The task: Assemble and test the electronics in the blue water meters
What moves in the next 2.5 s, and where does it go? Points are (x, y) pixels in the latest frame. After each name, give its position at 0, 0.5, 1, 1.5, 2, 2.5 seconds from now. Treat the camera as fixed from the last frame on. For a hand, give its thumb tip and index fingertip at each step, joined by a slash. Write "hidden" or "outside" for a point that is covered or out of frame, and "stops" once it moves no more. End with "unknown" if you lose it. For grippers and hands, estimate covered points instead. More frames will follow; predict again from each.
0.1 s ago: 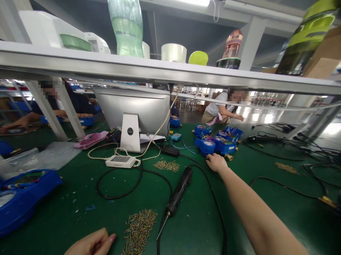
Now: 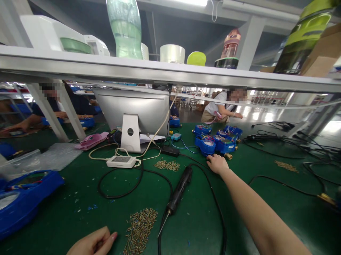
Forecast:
blue water meter: (206, 145) (229, 172) (230, 176) (252, 207) hidden hidden
right hand: (207, 162)/(208, 158) (236, 194)/(232, 183) (230, 164)/(226, 166) (260, 188)/(253, 188) outside outside

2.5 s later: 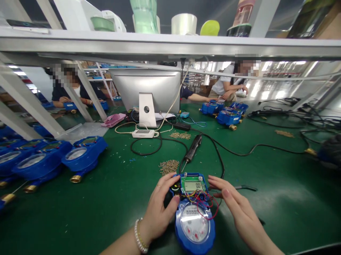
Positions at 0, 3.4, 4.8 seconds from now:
blue water meter: (194, 214) (211, 183) (190, 215)
green LCD board in blue holder: (193, 186) hidden (162, 173)
right hand: (222, 192)/(209, 184) (212, 207)/(220, 171) (203, 201)/(196, 194)

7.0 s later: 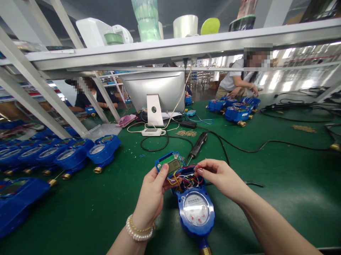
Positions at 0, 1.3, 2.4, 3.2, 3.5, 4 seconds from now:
green LCD board in blue holder: (170, 164) (177, 170) (172, 171) (178, 175) (179, 176) (178, 179)
left hand: (169, 164)/(173, 164) (177, 168)/(180, 163) (183, 180)/(177, 170) (189, 182)/(181, 173) (189, 181)/(182, 174) (188, 185)/(181, 175)
right hand: (196, 170)/(195, 172) (196, 170)/(195, 175) (194, 189)/(193, 191) (199, 186)/(199, 189) (199, 185)/(199, 189) (222, 191)/(217, 175)

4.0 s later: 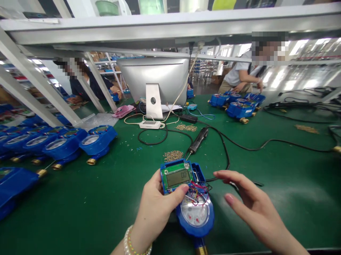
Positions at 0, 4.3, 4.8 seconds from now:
green LCD board in blue holder: (176, 176) (183, 182) (184, 184)
left hand: (188, 185)/(181, 172) (190, 197)/(181, 180) (189, 199)/(179, 185)

